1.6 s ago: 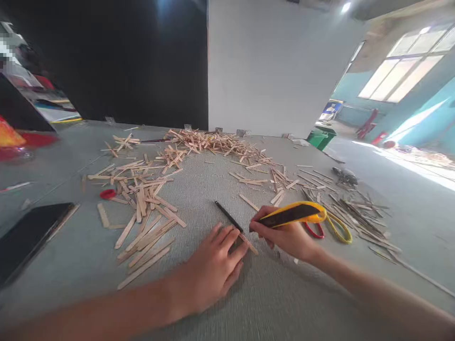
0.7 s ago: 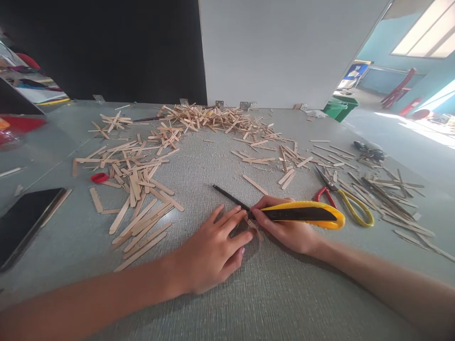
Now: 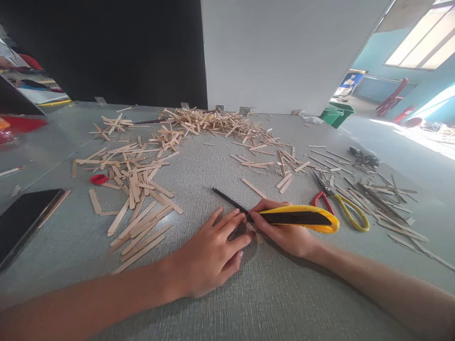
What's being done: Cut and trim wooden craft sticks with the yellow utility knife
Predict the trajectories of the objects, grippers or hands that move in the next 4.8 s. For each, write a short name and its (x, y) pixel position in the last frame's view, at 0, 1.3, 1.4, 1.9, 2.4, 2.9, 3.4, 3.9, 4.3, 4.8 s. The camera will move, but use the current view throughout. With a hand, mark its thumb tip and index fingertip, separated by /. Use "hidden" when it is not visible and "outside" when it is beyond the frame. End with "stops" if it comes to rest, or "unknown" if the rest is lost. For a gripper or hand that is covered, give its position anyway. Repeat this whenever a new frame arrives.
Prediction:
yellow utility knife: (297, 218) (298, 230) (298, 230) (300, 239) (303, 240) (304, 242) (313, 239) (303, 233) stops
left hand: (241, 251)/(253, 239) (245, 263)/(256, 244) (245, 261)/(256, 244) (243, 257)/(260, 241) (242, 257)/(259, 242) (240, 256)/(260, 239) (239, 260)/(263, 240) stops
right hand: (250, 213)/(253, 223) (250, 219)/(256, 230) (250, 218)/(255, 229) (252, 223)/(259, 233) (253, 224)/(262, 235) (254, 225)/(264, 236) (259, 219)/(264, 232) (252, 220)/(256, 230) stops

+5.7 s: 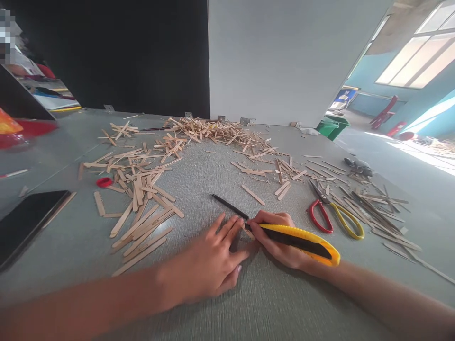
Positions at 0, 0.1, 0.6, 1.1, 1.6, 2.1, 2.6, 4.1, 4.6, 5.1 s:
yellow utility knife: (297, 240) (298, 242) (300, 246) (302, 246) (311, 239) (299, 238) (299, 241) (298, 237) stops

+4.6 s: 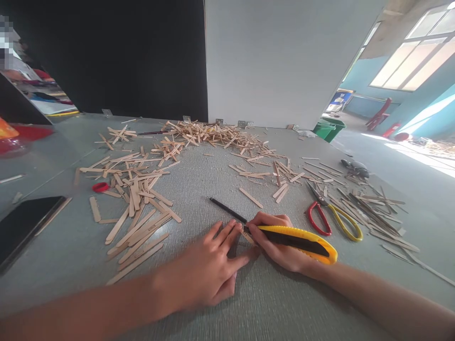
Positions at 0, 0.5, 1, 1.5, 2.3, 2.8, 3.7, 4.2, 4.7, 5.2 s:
yellow utility knife: (295, 241) (296, 241) (301, 245) (300, 245) (299, 249) (294, 241) (292, 237) stops
left hand: (237, 274)/(256, 246) (239, 274)/(265, 247) (239, 276)/(261, 249) (239, 275)/(262, 247) (238, 275)/(254, 246) (237, 274)/(247, 254) (237, 275)/(251, 253) (233, 276)/(251, 252) (229, 273)/(254, 248) (229, 273)/(256, 247)
right hand: (249, 226)/(254, 239) (249, 227)/(260, 241) (251, 231)/(263, 244) (251, 230)/(263, 244) (251, 232)/(250, 238) (249, 228)/(251, 237) (248, 224)/(251, 235) (248, 223)/(253, 235) (248, 224)/(252, 236) (249, 223)/(257, 238)

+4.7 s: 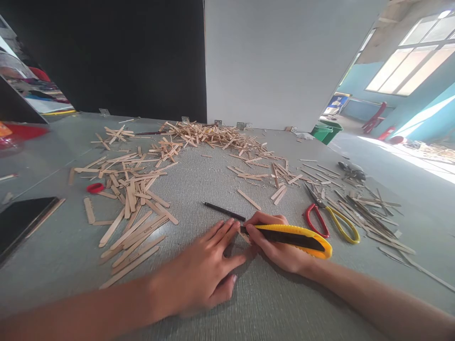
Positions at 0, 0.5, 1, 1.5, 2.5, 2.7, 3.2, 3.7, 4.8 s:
right hand: (246, 227)/(250, 238) (247, 225)/(255, 240) (248, 225)/(260, 242) (248, 227)/(259, 242) (247, 226)/(251, 239) (247, 225)/(253, 239) (248, 224)/(258, 240) (249, 226)/(253, 239) (247, 225)/(257, 240)

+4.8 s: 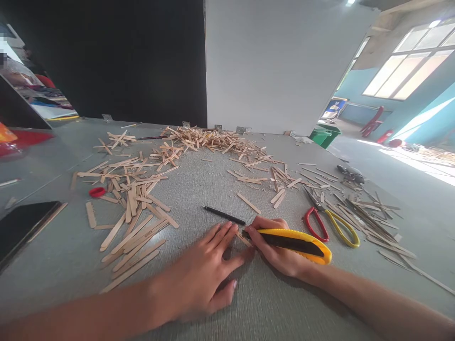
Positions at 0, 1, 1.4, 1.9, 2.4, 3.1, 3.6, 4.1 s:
right hand: (247, 229)/(257, 244) (246, 231)/(248, 242) (246, 230)/(249, 242) stops

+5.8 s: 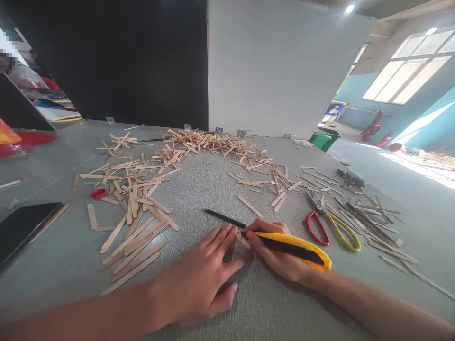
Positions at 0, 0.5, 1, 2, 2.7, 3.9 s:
yellow utility knife: (290, 247) (289, 245) (289, 242) (288, 248) (290, 247) (298, 239)
left hand: (228, 287)/(252, 255) (229, 286)/(251, 255) (229, 285)/(251, 254) (238, 290)/(250, 254) stops
right hand: (247, 233)/(249, 244) (246, 232)/(248, 243) (245, 232)/(248, 242) (244, 234)/(248, 246) (246, 232)/(256, 247) (253, 230)/(262, 245)

